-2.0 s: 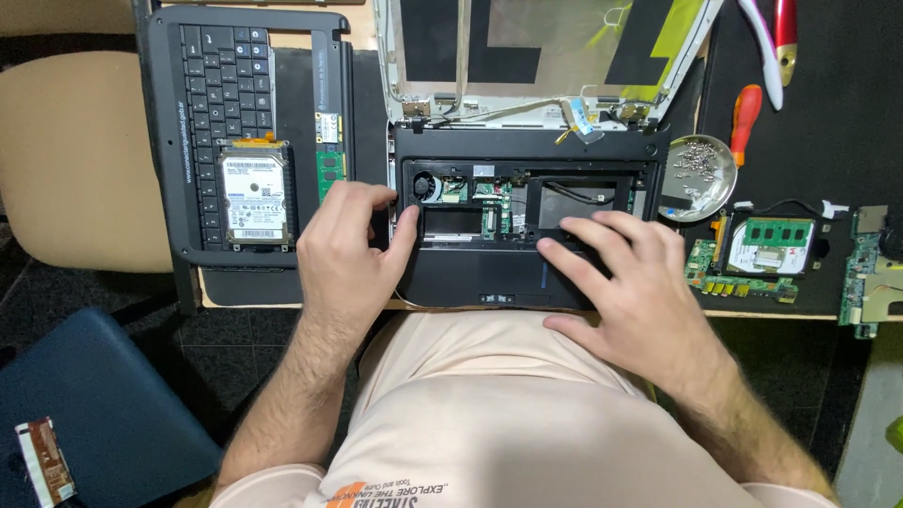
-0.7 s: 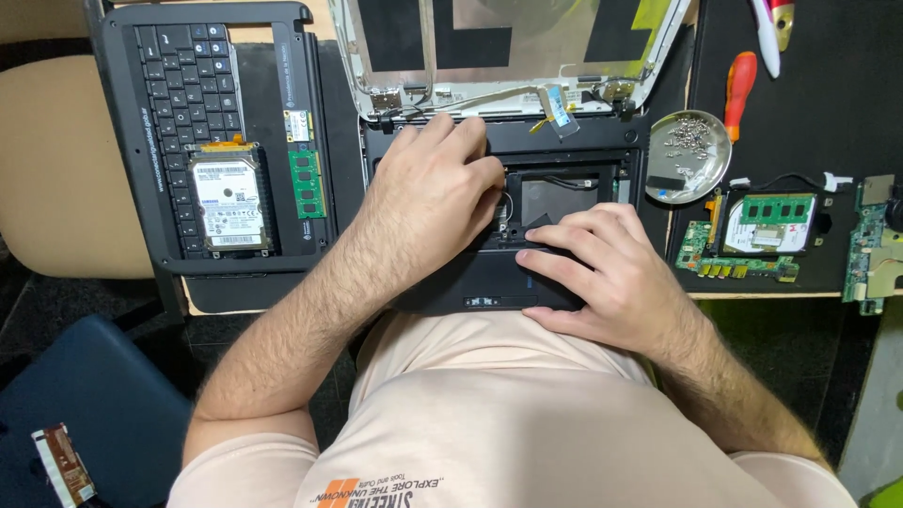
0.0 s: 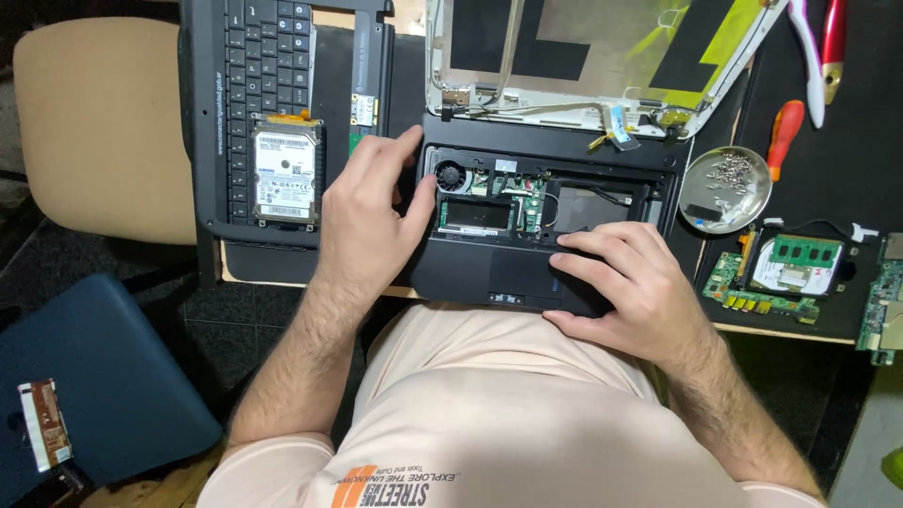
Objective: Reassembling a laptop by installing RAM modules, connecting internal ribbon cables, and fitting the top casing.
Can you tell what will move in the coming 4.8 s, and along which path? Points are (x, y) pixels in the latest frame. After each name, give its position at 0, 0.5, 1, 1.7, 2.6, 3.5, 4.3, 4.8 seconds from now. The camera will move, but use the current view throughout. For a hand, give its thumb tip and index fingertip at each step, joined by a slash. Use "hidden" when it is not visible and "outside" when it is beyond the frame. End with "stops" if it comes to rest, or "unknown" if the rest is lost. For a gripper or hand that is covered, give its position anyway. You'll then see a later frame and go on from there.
open black laptop with exposed internals: (545, 188) (547, 190) (547, 190) (551, 192) (549, 189) (529, 222) (541, 224) (544, 223)
left hand: (428, 175)/(417, 130) (421, 164)/(425, 118) (422, 166)/(427, 119) (423, 162)/(427, 121) (424, 167)/(413, 108) (392, 185)/(397, 137) (403, 190)/(403, 149) (399, 192)/(401, 152)
right hand: (542, 307)/(557, 261) (544, 310)/(559, 264) (545, 313)/(563, 267) (545, 306)/(559, 260) (661, 262)/(677, 233) (675, 228)/(660, 183) (686, 227)/(660, 189) (693, 235)/(668, 193)

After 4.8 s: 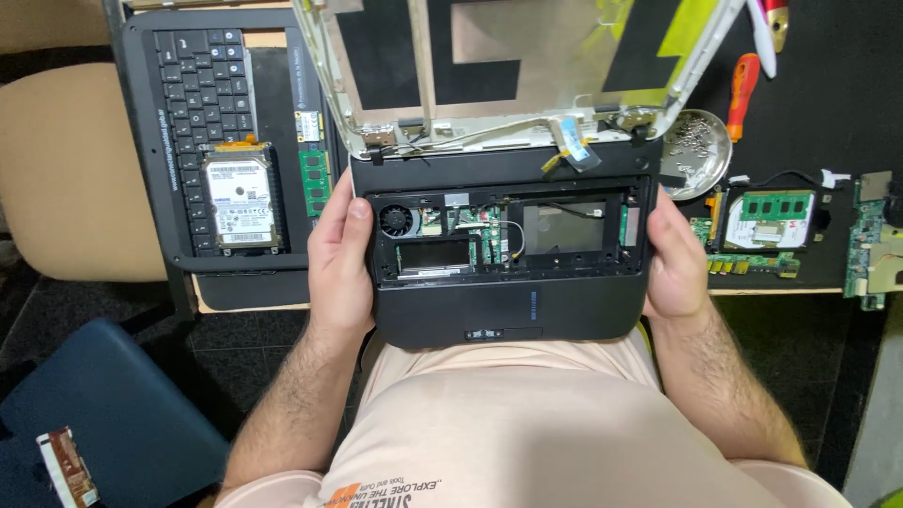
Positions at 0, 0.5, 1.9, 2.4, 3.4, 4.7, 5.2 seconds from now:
open black laptop with exposed internals: (505, 214) (499, 212) (503, 178) (500, 176) (499, 185) stops
left hand: (355, 204)/(353, 163) (355, 200)/(351, 161) (430, 285)/(391, 198) (374, 264)/(378, 208) (352, 237)/(389, 220) (437, 279)/(367, 222) (441, 279)/(360, 218)
right hand: (655, 206)/(626, 167) (643, 209)/(621, 164) (599, 253)/(614, 181) (587, 274)/(599, 183) (647, 212)/(614, 191) (559, 269)/(637, 176) (558, 266)/(626, 187)

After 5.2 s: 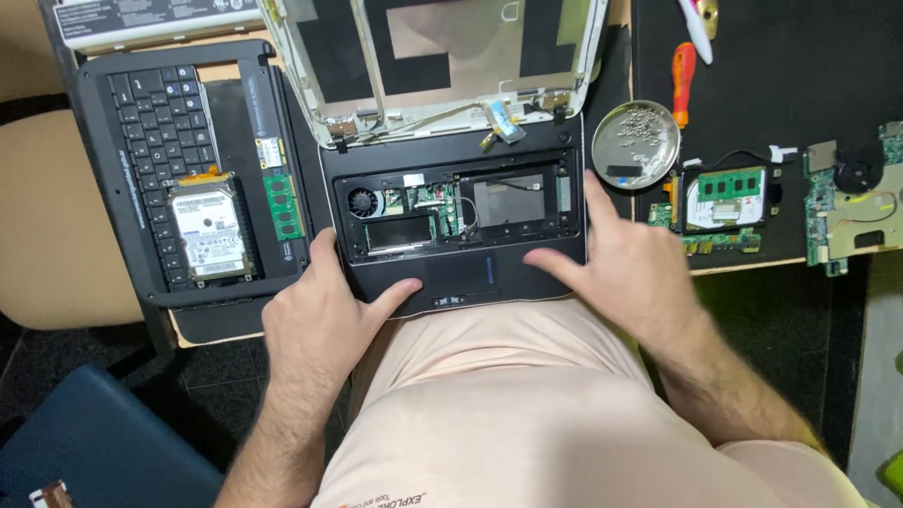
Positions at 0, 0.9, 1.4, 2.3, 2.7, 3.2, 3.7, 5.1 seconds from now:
red and orange screwdriver: (683, 82) (776, 21) (519, 221) (510, 206) (505, 207) (514, 206) (511, 208) (507, 213)
left hand: (414, 287)/(327, 236) (464, 267)/(427, 239) (462, 272)/(436, 237) (460, 270)/(438, 233) stops
right hand: (527, 263)/(584, 180) (769, 26)/(721, 57) (486, 229)/(511, 209) (487, 209)/(513, 199) (482, 210)/(507, 203) (489, 207)/(516, 198) (489, 210)/(514, 202) (483, 217)/(504, 209)

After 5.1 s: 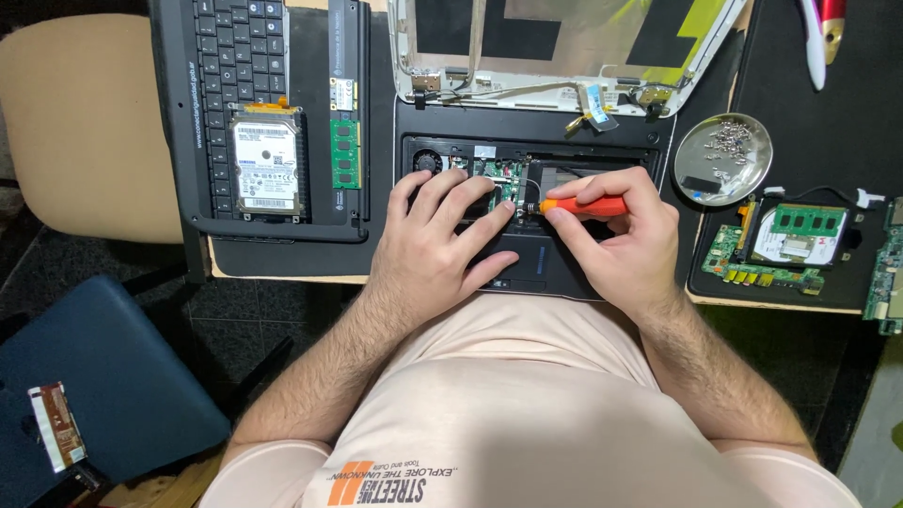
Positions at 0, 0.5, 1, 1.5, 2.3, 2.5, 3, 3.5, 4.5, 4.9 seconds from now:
right hand: (554, 205)/(581, 200) (560, 204)/(590, 196) (567, 195)/(598, 193) (566, 194)/(595, 193) (558, 196)/(584, 199) (557, 197)/(583, 200) (559, 199)/(586, 205) stops

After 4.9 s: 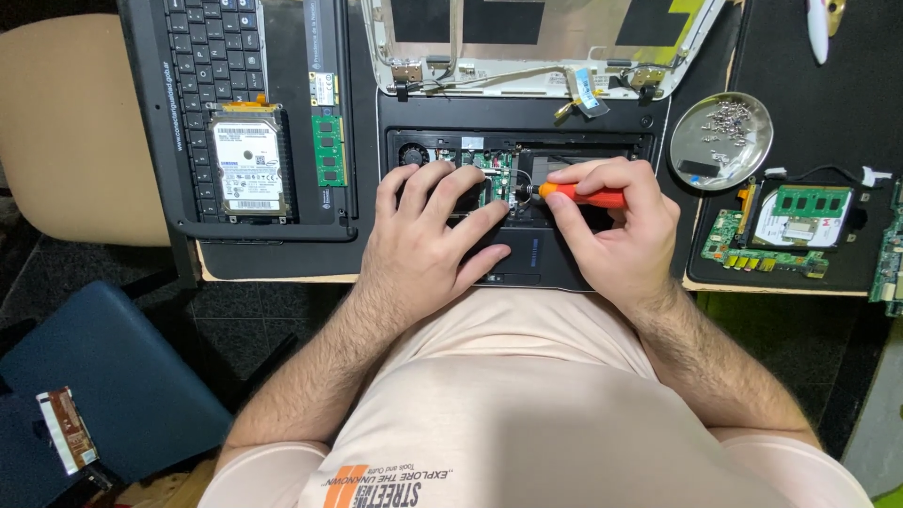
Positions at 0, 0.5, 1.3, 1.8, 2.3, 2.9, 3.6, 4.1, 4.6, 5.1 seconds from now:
red and orange screwdriver: (580, 195) (582, 193) (580, 194) (577, 192) (575, 190) (571, 194) (580, 192) (580, 190) (612, 196) (636, 208)
left hand: (510, 247)/(501, 205) (514, 254)/(503, 200) (517, 253)/(505, 191) (515, 248)/(505, 190) (516, 246)/(506, 189) (516, 247)/(506, 189) (515, 247)/(507, 189) (515, 246)/(507, 189) (511, 243)/(497, 188) (443, 238)/(422, 253)
right hand: (553, 189)/(582, 194) (556, 186)/(584, 191) (552, 184)/(580, 191) (550, 185)/(577, 194) (547, 183)/(575, 193) (543, 187)/(573, 195) (553, 182)/(582, 190) (551, 185)/(579, 188) (579, 196)/(633, 148) (601, 211)/(615, 153)

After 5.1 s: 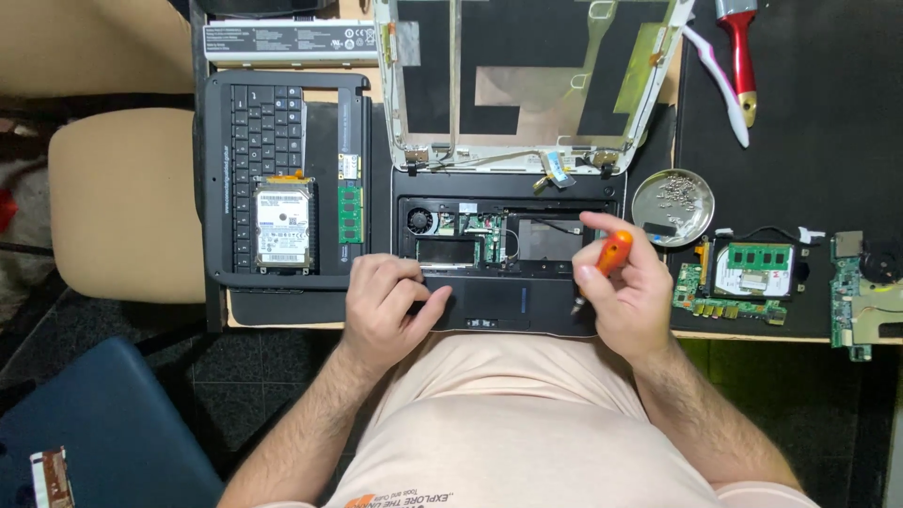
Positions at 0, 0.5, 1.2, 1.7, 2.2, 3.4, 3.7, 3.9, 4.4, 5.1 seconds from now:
red and orange screwdriver: (608, 261) (623, 302) (640, 311) (650, 306) (648, 299) (690, 268) (650, 281) (644, 273) (638, 253) (622, 251)
left hand: (446, 286)/(428, 300) (434, 279)/(428, 281) (422, 294)/(414, 277) (404, 283)/(399, 273) (387, 258)/(387, 258) (402, 262)/(414, 264) (402, 263)/(414, 265) (405, 263)/(416, 265) (403, 265)/(410, 269) (344, 228)/(314, 223)
right hand: (579, 264)/(587, 217) (602, 301)/(591, 283) (586, 305)/(631, 321) (601, 307)/(639, 298) (583, 322)/(634, 293) (647, 255)/(674, 257) (647, 283)/(648, 266) (641, 275)/(643, 255) (635, 262)/(649, 228) (544, 293)/(546, 295)

